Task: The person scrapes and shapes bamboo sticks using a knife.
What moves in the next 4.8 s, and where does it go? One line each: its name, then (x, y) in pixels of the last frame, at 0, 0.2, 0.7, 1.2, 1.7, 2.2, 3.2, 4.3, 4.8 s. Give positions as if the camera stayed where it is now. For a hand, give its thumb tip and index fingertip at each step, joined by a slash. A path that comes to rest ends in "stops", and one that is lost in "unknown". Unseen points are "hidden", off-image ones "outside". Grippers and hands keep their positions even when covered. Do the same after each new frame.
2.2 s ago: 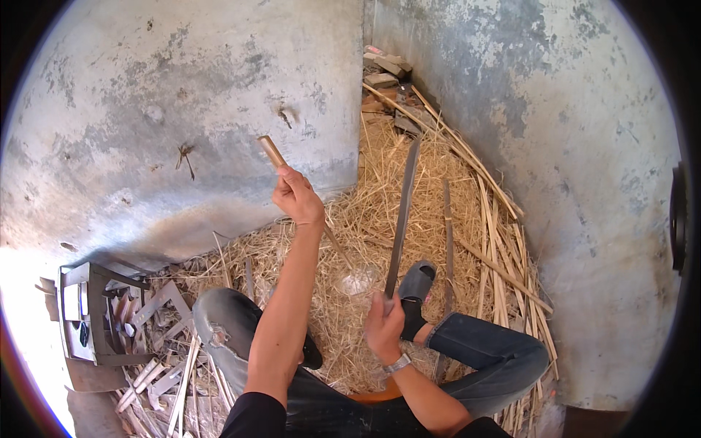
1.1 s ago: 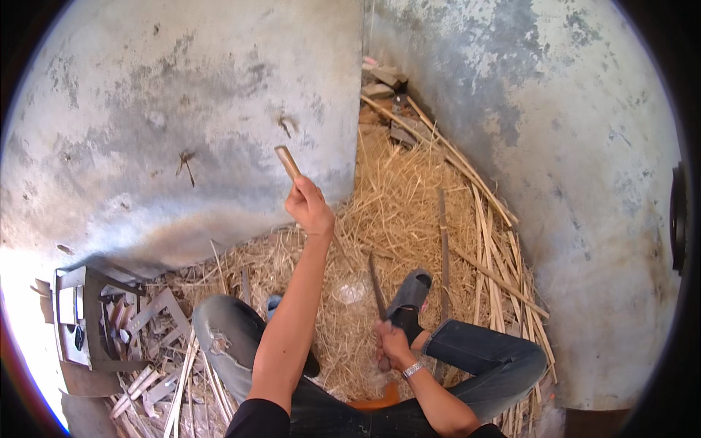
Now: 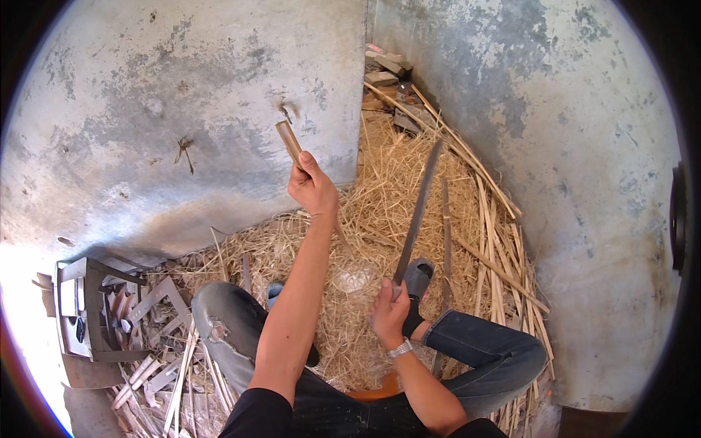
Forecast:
flat bamboo strip: (311, 182) (328, 176) (320, 178) (311, 182) (304, 187) (304, 186) (305, 189) (352, 308) (366, 315)
long dark machete: (414, 228) (377, 298) (364, 299) (364, 299) (361, 305) (366, 296) (431, 288) (498, 287) (498, 287)
left hand: (303, 150)/(315, 175) (320, 146)/(331, 172) (305, 146)/(319, 171) (296, 151)/(311, 175) (289, 154)/(304, 176) (289, 153)/(303, 174) (300, 173)/(309, 183) (231, 356)/(247, 341) (317, 350)/(306, 325)
right hand: (381, 284)/(378, 302) (373, 310)/(376, 320) (360, 320)/(365, 331) (359, 317)/(363, 328) (355, 321)/(356, 337) (357, 316)/(361, 327) (421, 293)/(422, 311) (420, 291)/(426, 286) (422, 278)/(426, 284)

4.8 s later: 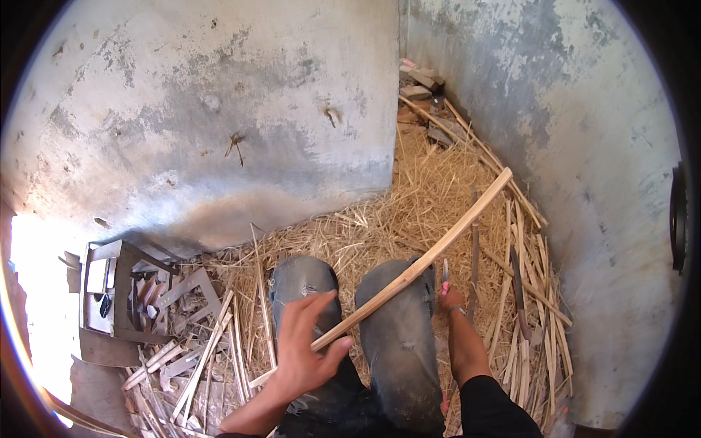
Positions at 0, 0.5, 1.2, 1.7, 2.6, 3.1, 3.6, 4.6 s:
flat bamboo strip: (389, 291) (379, 301) (355, 338) (321, 314) (358, 328) (355, 334) stops
small pink-handled knife: (445, 284) (439, 285) (509, 282) (498, 280) (483, 313) (390, 300) (402, 266) (388, 283)
left hand: (342, 323)/(333, 298) (369, 330)/(367, 304) (358, 349)/(354, 337) (331, 327)/(327, 323) (356, 330)/(358, 337) (356, 332)/(356, 345) (354, 336)/(354, 348) (354, 340)/(354, 351)
right hand: (444, 283)/(447, 289) (436, 289)/(444, 289) (507, 297)/(506, 290) (496, 293)/(484, 293) (473, 316)/(477, 321) (393, 308)/(409, 317) (401, 276)/(423, 285) (385, 296)/(411, 296)

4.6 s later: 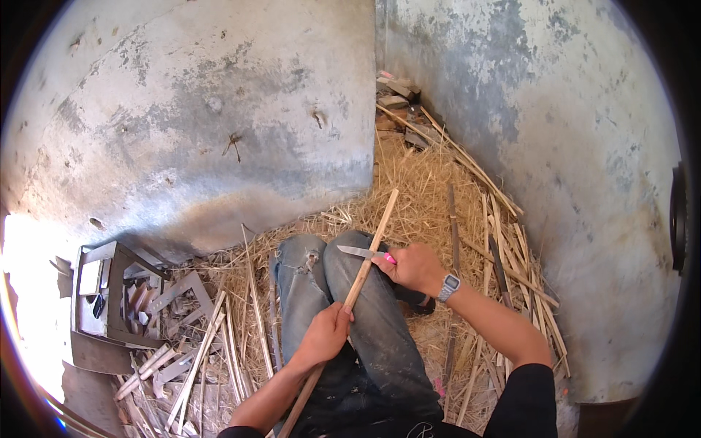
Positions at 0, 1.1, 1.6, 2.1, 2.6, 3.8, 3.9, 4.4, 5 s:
flat bamboo strip: (347, 307) (348, 312) (350, 310) (353, 315) (352, 315) (347, 318) (347, 319) (351, 320) (353, 322)
small pink-handled knife: (376, 255) (365, 290) (393, 249) (378, 291) (377, 290) (396, 211) stops
left hand: (348, 308)/(349, 321) (338, 318)/(343, 336) (341, 318)/(341, 338) (342, 325)/(337, 343) (344, 323)/(343, 343) (336, 328)/(333, 346) (336, 327)/(337, 346) (343, 327)/(348, 345) (347, 330)/(352, 347)
right hand: (373, 264)/(397, 268) (364, 291)/(393, 296) (385, 252)/(417, 266) (377, 291)/(405, 299) (373, 285)/(407, 293) (406, 212)/(411, 229) (406, 205)/(408, 221) (396, 219)/(409, 236) (401, 210)/(416, 227)

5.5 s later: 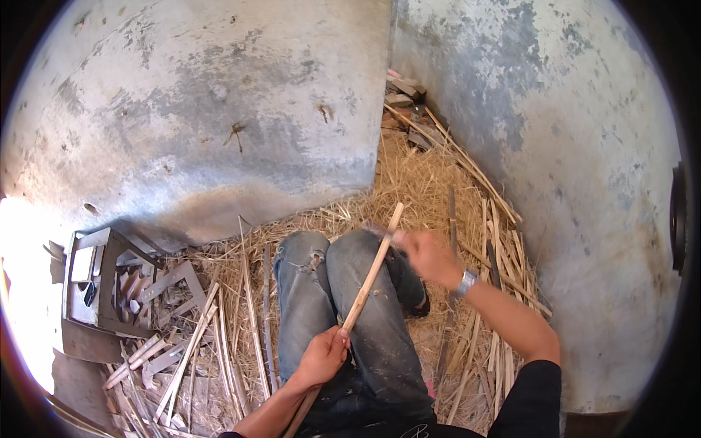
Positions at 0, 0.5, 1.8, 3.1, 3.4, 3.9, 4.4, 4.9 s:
small pink-handled knife: (390, 235) (382, 263) (390, 271) (423, 197) (373, 294) (380, 270) (389, 269) (416, 197)
left hand: (345, 331)/(347, 349) (343, 330)/(346, 348) (344, 327)/(349, 345) (340, 339)/(345, 355) (337, 332)/(340, 352) (336, 339)/(337, 358) (334, 340)/(328, 354) (335, 347)/(337, 366)
right hand: (393, 245)/(399, 261) (384, 273)/(397, 284) (393, 276)/(404, 288) (418, 211)/(432, 225) (374, 295)/(402, 297) (379, 267)/(400, 268) (374, 297)/(401, 296) (424, 202)/(433, 222)

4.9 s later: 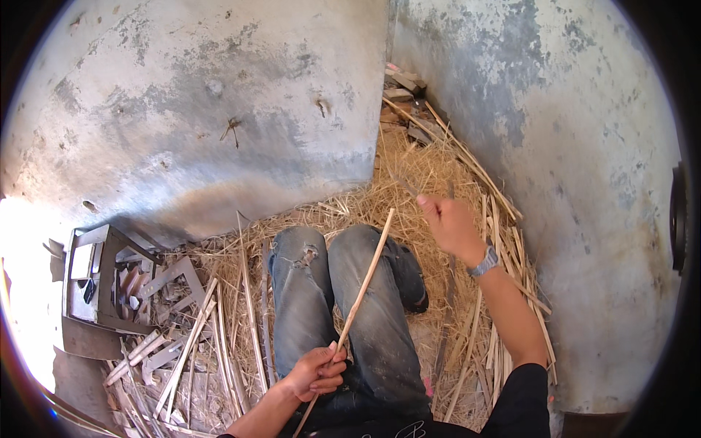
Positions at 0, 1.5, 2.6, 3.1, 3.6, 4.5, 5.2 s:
small pink-handled knife: (414, 193) (378, 255) (386, 246) (385, 273) (395, 272) (364, 286) (433, 177)
left hand: (332, 343)/(333, 362) (341, 335)/(344, 355) (342, 327)/(347, 346) (344, 329)/(352, 343) (351, 339)/(357, 320) (349, 331)/(351, 312) (348, 342)/(353, 322)
right hand: (422, 198)/(432, 218) (386, 258)/(399, 275) (387, 257)/(395, 273) (392, 273)/(401, 288) (397, 271)/(410, 281) (366, 295)/(390, 290) (434, 188)/(449, 202)

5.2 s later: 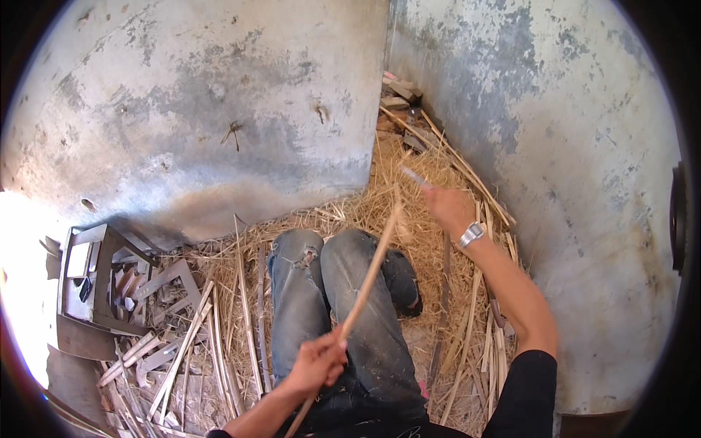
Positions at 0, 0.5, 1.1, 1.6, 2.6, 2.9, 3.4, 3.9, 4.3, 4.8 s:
small pink-handled knife: (421, 182) (367, 290) (376, 258) (407, 201) (368, 272) (385, 233) (397, 222) (390, 234) (369, 295) (363, 279)
left hand: (341, 342)/(344, 323) (338, 340)/(348, 324) (337, 339)/(347, 326) (335, 345)/(347, 334) (343, 349)/(343, 332) (340, 349)/(343, 331) (333, 346)/(346, 332) (334, 343)/(342, 336) (337, 340)/(347, 342) (334, 340)/(346, 342)
right hand: (422, 193)/(436, 206) (370, 295)/(394, 292) (374, 273)/(394, 270) (410, 213)/(427, 228) (374, 274)/(395, 275) (393, 239)/(412, 247) (392, 242)/(411, 251) (386, 239)/(404, 249) (368, 302)/(392, 302) (369, 278)/(394, 278)

